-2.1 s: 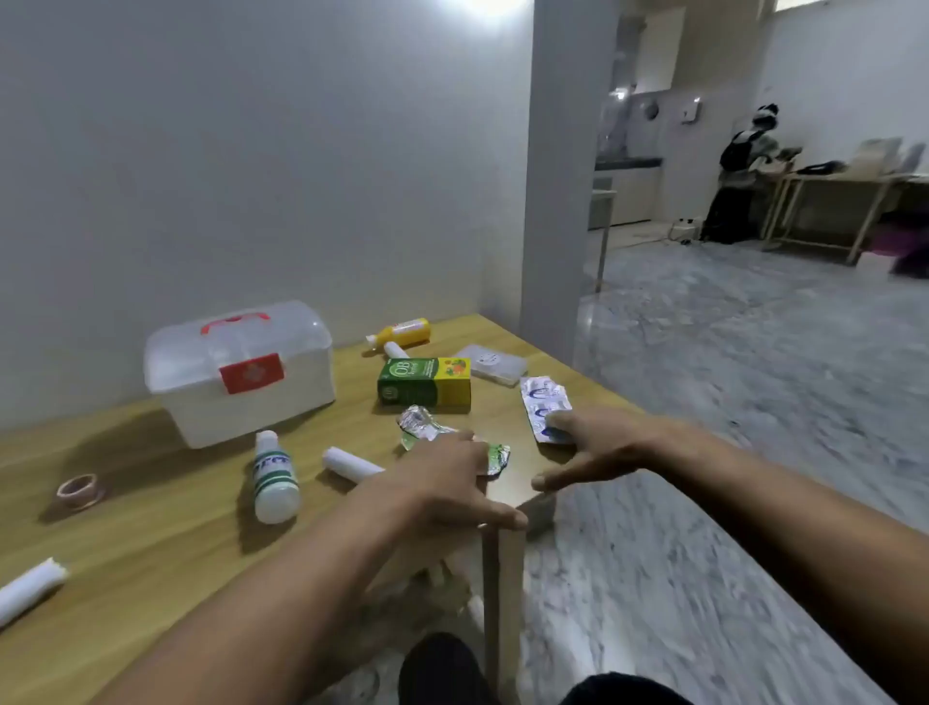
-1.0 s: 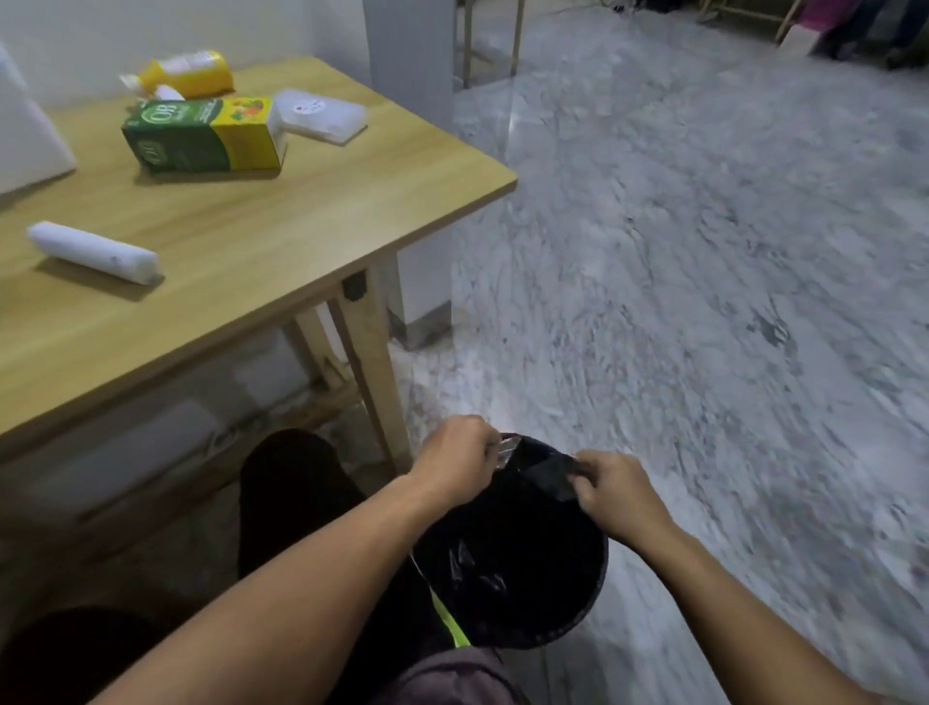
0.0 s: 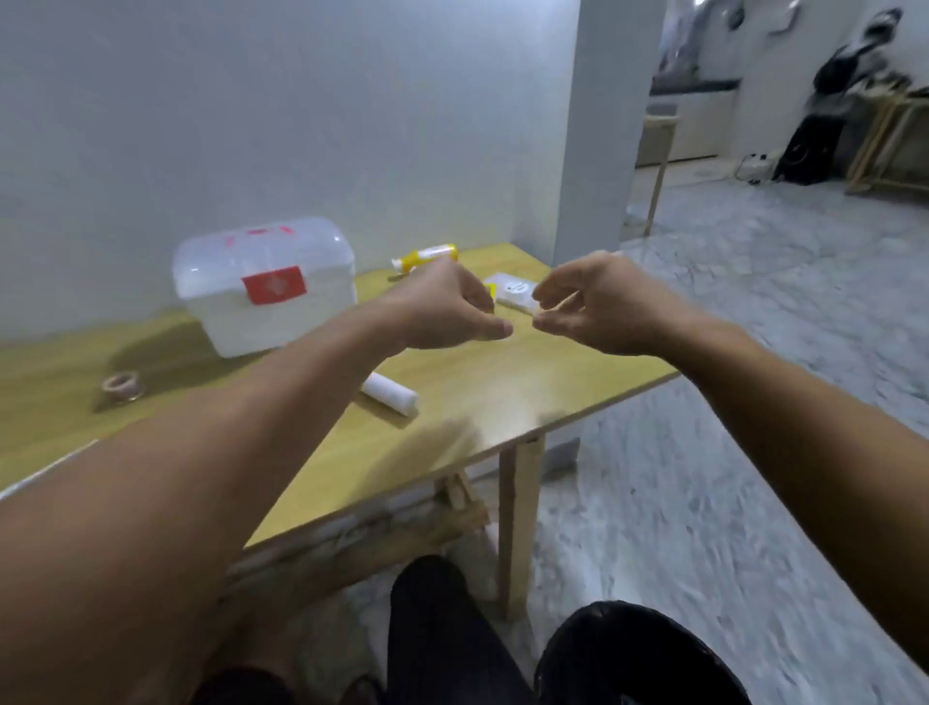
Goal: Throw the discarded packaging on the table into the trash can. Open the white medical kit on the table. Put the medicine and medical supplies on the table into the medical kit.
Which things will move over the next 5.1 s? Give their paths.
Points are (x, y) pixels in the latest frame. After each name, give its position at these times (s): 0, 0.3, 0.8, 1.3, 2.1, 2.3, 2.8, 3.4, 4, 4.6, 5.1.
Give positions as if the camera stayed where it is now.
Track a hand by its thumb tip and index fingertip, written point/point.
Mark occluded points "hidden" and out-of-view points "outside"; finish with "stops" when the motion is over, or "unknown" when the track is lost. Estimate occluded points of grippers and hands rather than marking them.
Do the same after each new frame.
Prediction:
white medical kit with red latch: (269, 288) (269, 288) (269, 288) (292, 300) (282, 297) (279, 297) (285, 293) (271, 287) stops
green and yellow medicine box: (491, 292) (491, 292) (491, 292) (491, 292) (491, 292) (491, 292) (491, 292) (491, 292) (441, 280) (306, 264) (297, 290)
left hand: (516, 326)/(496, 318) (336, 280)/(320, 254) (227, 272)/(202, 238) (234, 266)/(208, 243) (230, 287)/(160, 238) (227, 292)/(132, 250) (222, 289)/(206, 261) (277, 278)/(266, 252) (285, 251)/(278, 251) (256, 264)/(240, 293) (254, 265)/(243, 287)
right hand: (534, 319)/(535, 301) (389, 273)/(388, 256) (295, 300)/(283, 268) (299, 285)/(297, 271) (286, 270)/(283, 265) (267, 249)/(273, 250) (248, 157)/(244, 150) (336, 232)/(331, 211) (459, 276)/(455, 247) (312, 257)/(306, 236) (300, 293)/(297, 284)

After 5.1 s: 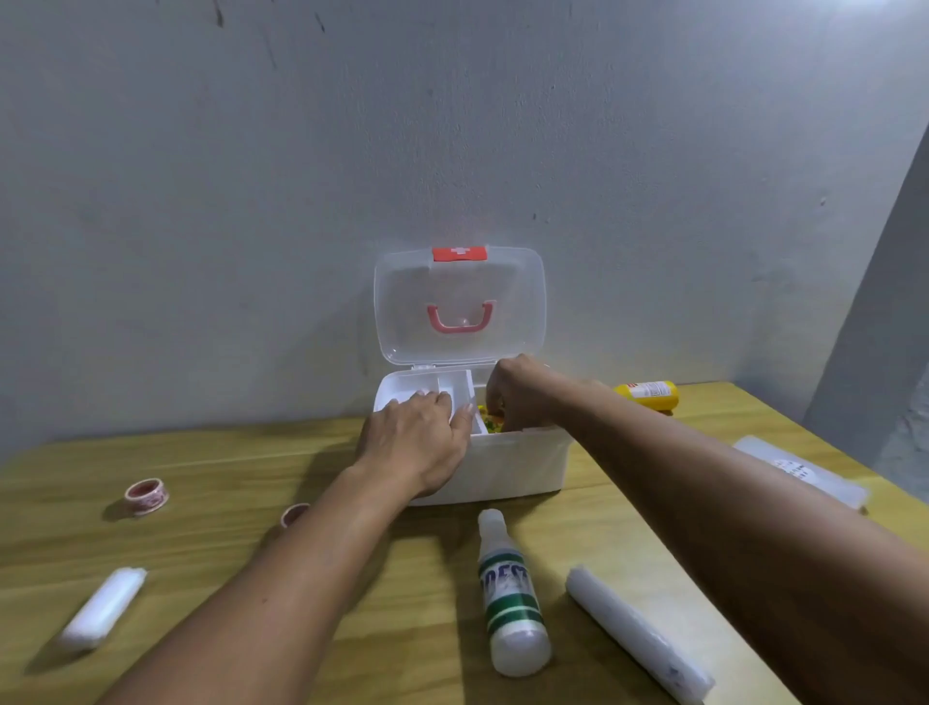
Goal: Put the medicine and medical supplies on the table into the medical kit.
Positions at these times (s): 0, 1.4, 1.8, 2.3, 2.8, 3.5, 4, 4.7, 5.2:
flat clear plastic case: (801, 471) (766, 466) (589, 362) (488, 403) stops
yellow bottle with white cap: (647, 395) (647, 395) (647, 395) (647, 395) (647, 395) (611, 390) (605, 392) (606, 400) (577, 312)
left hand: (467, 397)/(440, 414) (608, 452)/(591, 400) (463, 380)/(452, 393) (448, 400)/(436, 387) (466, 377)/(451, 384) (490, 377)/(471, 380) (488, 379)/(477, 372) (455, 383)/(449, 387) (452, 390)/(445, 363)
right hand: (495, 424)/(490, 410) (807, 514)/(795, 478) (620, 387)/(591, 356) (500, 425)/(487, 393) (593, 352)/(590, 347) (611, 400)/(593, 400) (612, 405)/(590, 405) (608, 402)/(588, 387) (568, 303)/(574, 288)

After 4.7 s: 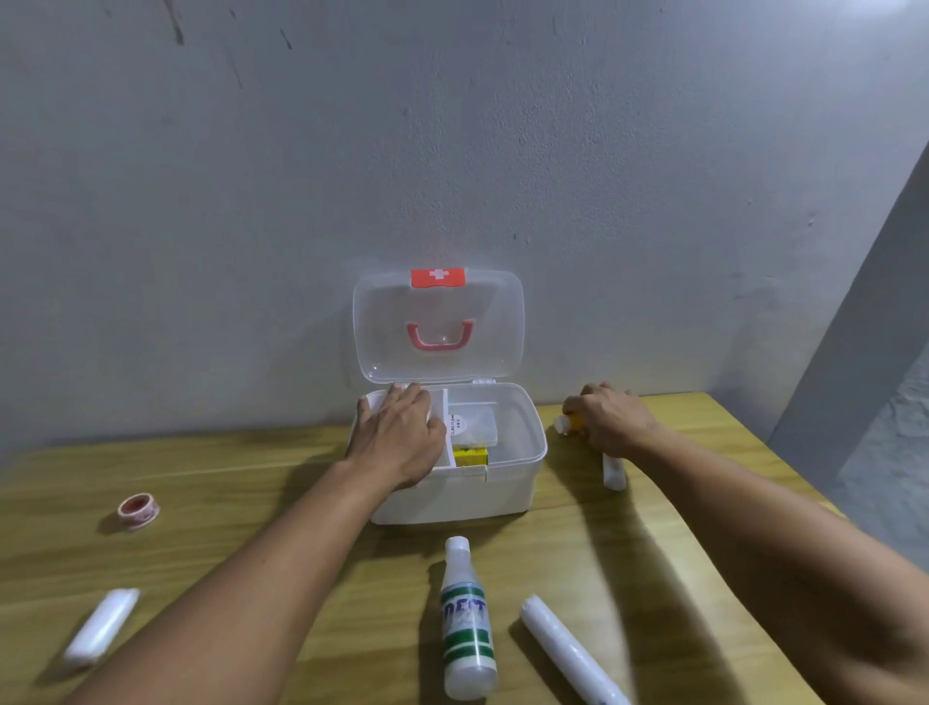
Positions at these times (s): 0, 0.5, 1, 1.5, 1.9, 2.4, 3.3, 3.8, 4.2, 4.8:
yellow bottle with white cap: (578, 423) (544, 360) (470, 444) stops
white bottle with green label: (466, 621) (466, 621) (466, 621) (466, 621) (498, 574) (511, 427) stops
long white gauze roll: (573, 653) (573, 653) (573, 653) (573, 653) (573, 653) (573, 653) (573, 653) (582, 670) (545, 484) (518, 442)
short white gauze roll: (614, 470) (614, 470) (614, 470) (614, 470) (614, 470) (614, 470) (611, 503) (620, 665) (571, 476) (530, 439)
left hand: (430, 411)/(426, 409) (427, 417)/(422, 385) (421, 421)/(422, 382) (407, 408)/(413, 396) (418, 436)/(410, 408) (415, 439)/(424, 408) (490, 474)/(451, 415) (475, 474)/(452, 417) (470, 474)/(447, 412) (467, 476)/(445, 414)
right hand: (582, 420)/(565, 402) (538, 344)/(547, 324) (461, 450)/(462, 421) (454, 504)/(477, 491) (471, 583)/(481, 487) (498, 415)/(494, 385) (601, 487)/(607, 493) (530, 601)/(517, 576) (531, 452)/(533, 421) (505, 448)/(504, 454)

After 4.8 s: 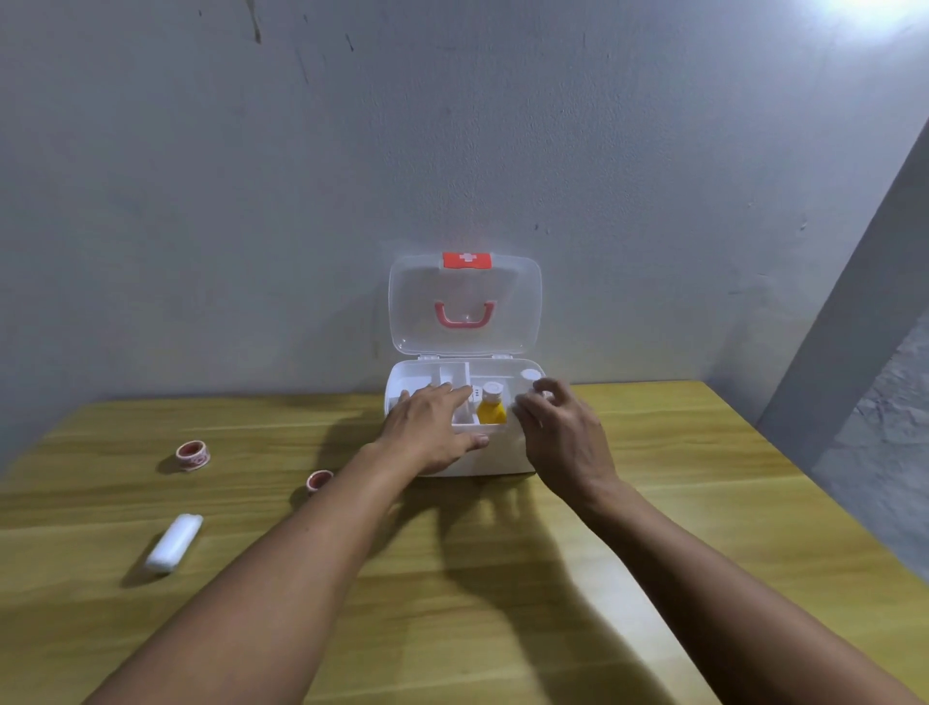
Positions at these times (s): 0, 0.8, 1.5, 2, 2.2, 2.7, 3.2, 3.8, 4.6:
long white gauze roll: (534, 406) (524, 409) (515, 412) stops
short white gauze roll: (547, 400) (528, 410) stops
long white gauze roll: hidden (246, 605) (246, 605) (246, 605) (246, 605) (246, 605) (246, 605) (246, 605) (209, 630)
red and white tape roll: (319, 481) (316, 478) (313, 476) (234, 458) (272, 443) (421, 403) (428, 413) stops
red and white tape roll: (192, 455) (192, 455) (192, 455) (212, 453) hidden hidden hidden hidden (403, 406)
left hand: (488, 433)/(469, 381) (382, 458)/(353, 398) (318, 485)/(316, 483) (244, 464)/(236, 460) (286, 450)/(279, 448) (435, 412)/(425, 402) (416, 410)/(419, 419) (432, 429)/(432, 396) (273, 595)/(240, 579)
right hand: (523, 410)/(522, 416) (447, 454)/(443, 408) (439, 476)/(430, 417) (439, 477)/(431, 418) (453, 468)/(448, 412) (494, 472)/(504, 411) (491, 477)/(500, 419) (490, 480)/(498, 421) (465, 483)/(464, 428)

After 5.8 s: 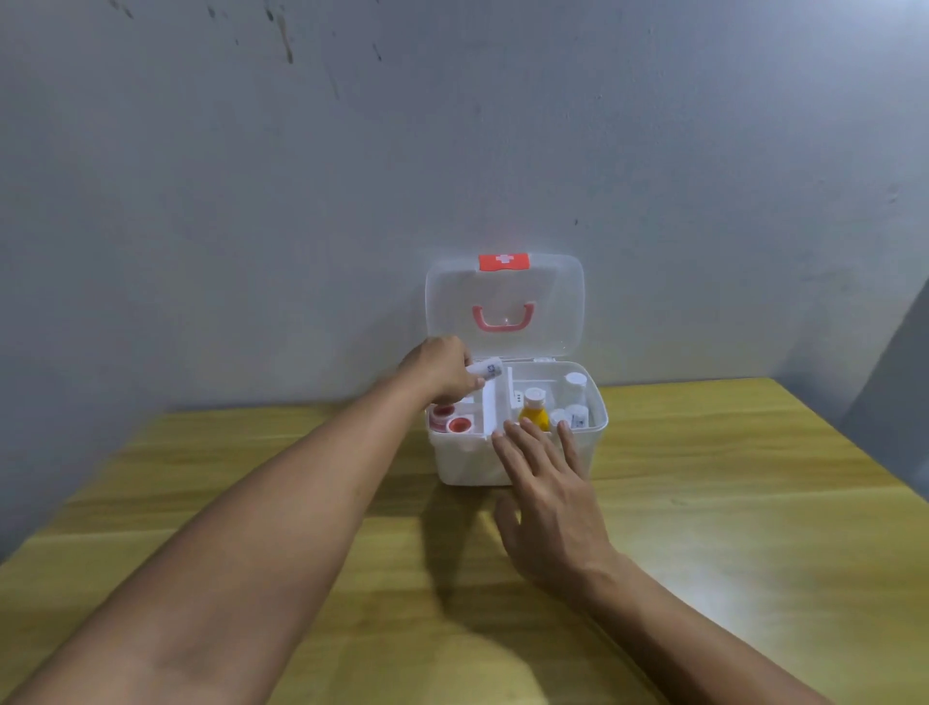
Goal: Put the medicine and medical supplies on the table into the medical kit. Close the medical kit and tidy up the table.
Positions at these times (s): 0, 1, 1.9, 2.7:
left hand: (484, 376)/(460, 387) (493, 387)/(491, 368) (469, 367)/(474, 365) (503, 454)/(469, 365)
right hand: (512, 500)/(503, 437) (534, 300)/(528, 269) (542, 429)/(540, 427) (540, 447)/(551, 372)

